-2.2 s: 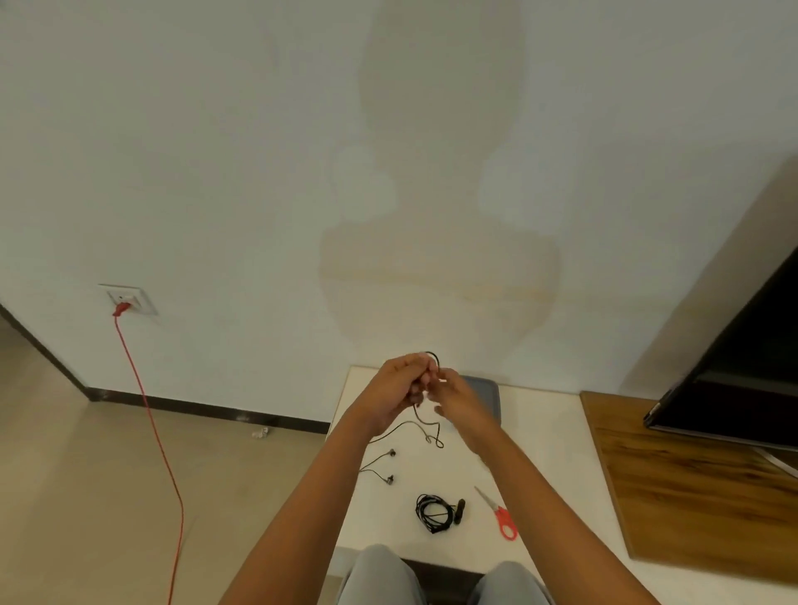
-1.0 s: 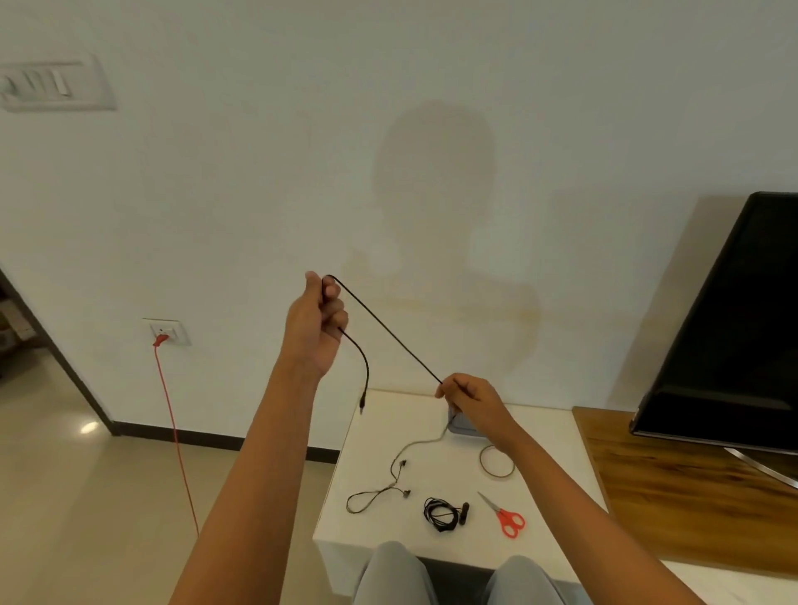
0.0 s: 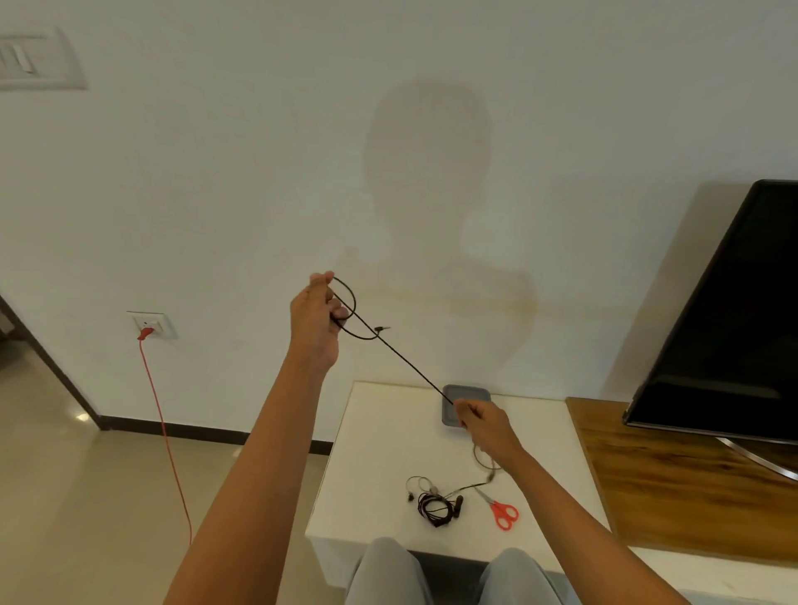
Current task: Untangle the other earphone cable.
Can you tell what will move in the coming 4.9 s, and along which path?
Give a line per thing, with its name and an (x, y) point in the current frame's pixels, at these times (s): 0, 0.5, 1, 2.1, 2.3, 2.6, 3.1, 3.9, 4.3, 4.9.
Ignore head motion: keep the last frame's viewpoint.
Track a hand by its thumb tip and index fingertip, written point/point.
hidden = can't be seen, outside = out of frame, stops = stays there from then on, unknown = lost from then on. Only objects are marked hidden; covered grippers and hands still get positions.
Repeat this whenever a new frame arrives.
black wired earphones: (384, 343) (412, 362) (382, 299) (355, 290) (358, 294) (358, 290) (362, 297) (358, 299) (353, 291) (361, 307)
left hand: (325, 273)/(338, 277) (413, 319)/(405, 349) (353, 257)/(353, 284) (311, 246)/(318, 273) (312, 252)/(319, 279) (311, 248)/(318, 274) (326, 252)/(329, 279) (326, 249)/(327, 278) (312, 246)/(316, 274) (328, 274)/(321, 303)
right hand: (456, 399)/(463, 427) (427, 343)/(422, 362) (447, 412)/(440, 413) (461, 442)/(457, 438) (466, 447)/(458, 450) (465, 464)/(458, 458) (463, 476)/(456, 471) (459, 473)/(449, 478) (457, 493)/(461, 509) (482, 496)/(474, 484)

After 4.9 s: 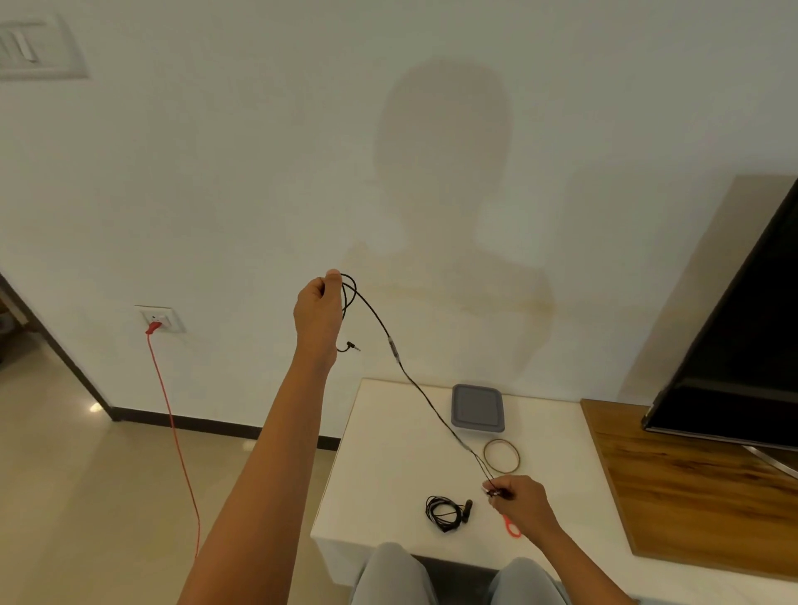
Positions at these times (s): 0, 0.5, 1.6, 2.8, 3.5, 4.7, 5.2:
black wired earphones: (368, 306) (394, 336) (423, 357) (422, 387) (425, 398) (426, 401) (420, 373)
left hand: (333, 272)/(325, 302) (375, 312)/(366, 334) (417, 337)/(417, 356) (413, 353)/(425, 366) (425, 369)/(426, 393) (418, 327)/(425, 360) (424, 353)/(437, 383)
right hand: (492, 503)/(484, 491) (498, 507)/(495, 499) (446, 389)/(446, 374) (435, 379)/(431, 371) (466, 368)/(462, 362) (427, 407)/(421, 425) (450, 331)/(450, 346)

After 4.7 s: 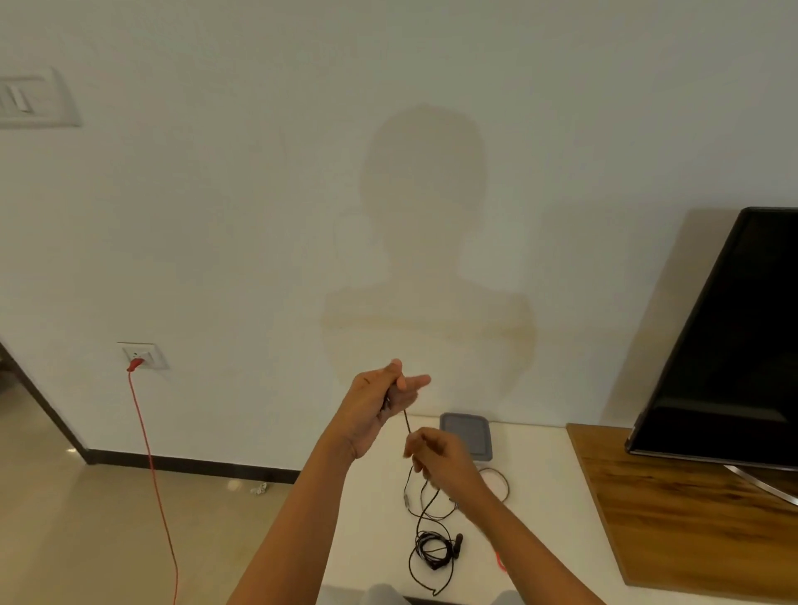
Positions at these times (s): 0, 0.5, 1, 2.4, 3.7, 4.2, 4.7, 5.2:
black wired earphones: (409, 433) (403, 406) (410, 377) (430, 390) (411, 377) (389, 401) (402, 424) (400, 411)
left hand: (399, 360)/(407, 392) (407, 385)/(419, 414) (413, 352)/(424, 366) (426, 366)/(454, 374) (409, 357)/(428, 368) (399, 373)/(413, 383) (402, 399)/(418, 414) (404, 383)/(418, 399)
right hand: (411, 439)/(405, 457) (429, 363)/(430, 378) (422, 389)/(413, 397) (428, 339)/(431, 343) (425, 364)/(417, 370) (413, 418)/(415, 441) (445, 359)/(435, 369) (412, 438)/(410, 461)

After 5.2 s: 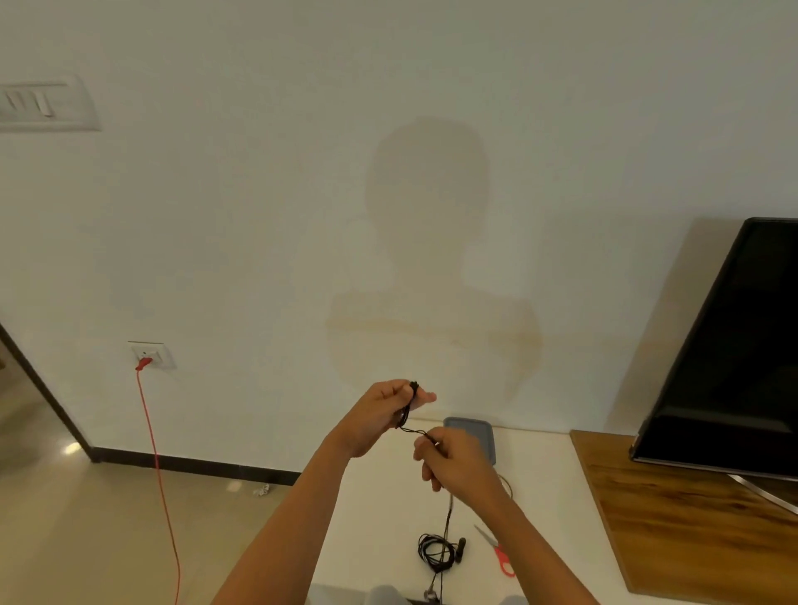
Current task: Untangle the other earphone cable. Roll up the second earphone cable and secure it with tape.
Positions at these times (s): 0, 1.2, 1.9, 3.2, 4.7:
black wired earphones: (407, 412) (418, 409) (413, 433) (435, 454) (430, 435)
thin roll of tape: (497, 490) (497, 490) (497, 490) hidden (458, 472)
left hand: (411, 384)/(425, 400) (418, 385)/(434, 403) (428, 415)/(440, 435) (439, 439)/(443, 451) (423, 430)/(430, 442)
right hand: (419, 438)/(416, 461) (427, 410)/(422, 411) (429, 415)/(424, 411) (449, 436)/(440, 437) (469, 473)/(463, 471)

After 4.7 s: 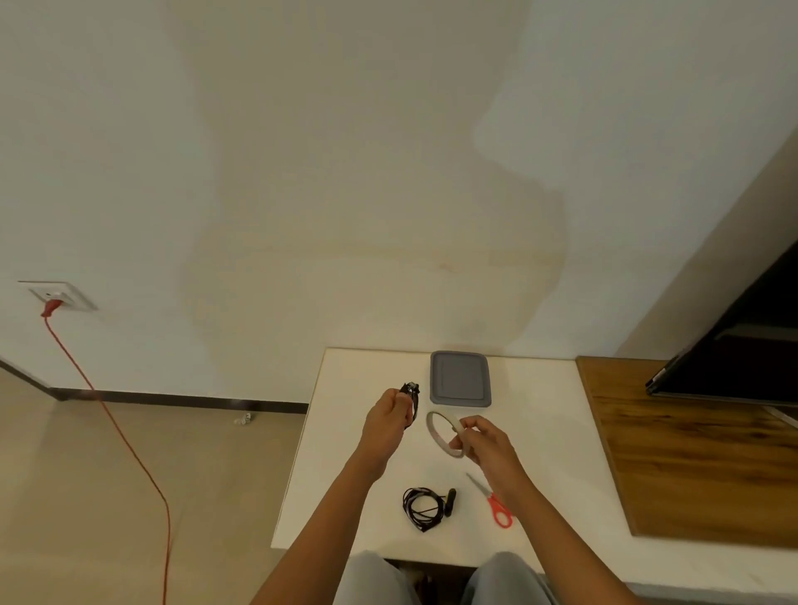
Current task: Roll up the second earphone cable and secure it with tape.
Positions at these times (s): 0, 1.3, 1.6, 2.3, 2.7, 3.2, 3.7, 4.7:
black wired earphones: (410, 399) (383, 376) (375, 381) (358, 375) (360, 370) (364, 366) (360, 368) (351, 360)
thin roll of tape: (446, 434) (411, 492) (409, 495) (397, 482) (400, 489) (404, 502) (398, 497) (388, 499)
left hand: (402, 393)/(411, 408) (362, 370)/(383, 410) (346, 375)/(373, 405) (330, 368)/(358, 399) (331, 366)/(360, 396) (334, 364)/(366, 400) (331, 366)/(361, 397) (321, 359)/(355, 387)
right hand: (461, 439)/(453, 436) (437, 465)/(403, 480) (433, 473)/(389, 493) (435, 465)/(400, 496) (440, 463)/(407, 512) (436, 465)/(416, 517) (421, 472)/(390, 509) (416, 467)/(383, 508)

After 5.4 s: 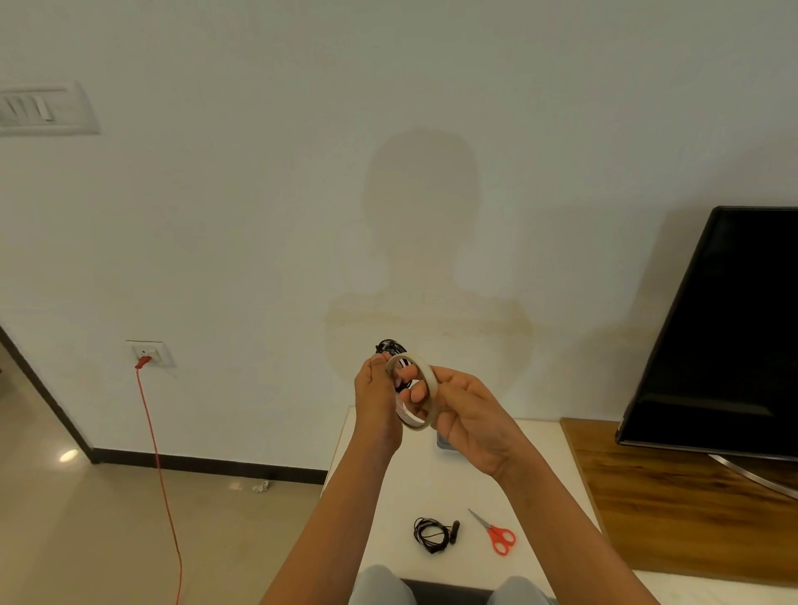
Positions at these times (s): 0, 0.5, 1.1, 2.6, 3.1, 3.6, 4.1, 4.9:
black wired earphones: (394, 358) (389, 353) (402, 352) (395, 361) (394, 359) (397, 369) (397, 377) (427, 353)
thin roll of tape: (411, 390) (421, 398) (416, 400) (413, 394) (418, 397) (410, 387) (407, 385) (427, 420)
left hand: (382, 357)/(398, 368) (382, 352)/(397, 365) (383, 352)/(389, 369) (379, 359)/(392, 367) (378, 357)/(393, 368) (386, 367)/(389, 379) (392, 395)/(391, 386) (411, 347)/(417, 371)
right hand: (425, 383)/(400, 380) (437, 379)/(423, 391) (427, 377)/(403, 389) (433, 384)/(422, 397) (434, 383)/(430, 400) (427, 373)/(401, 386) (426, 375)/(404, 394) (425, 394)/(433, 429)

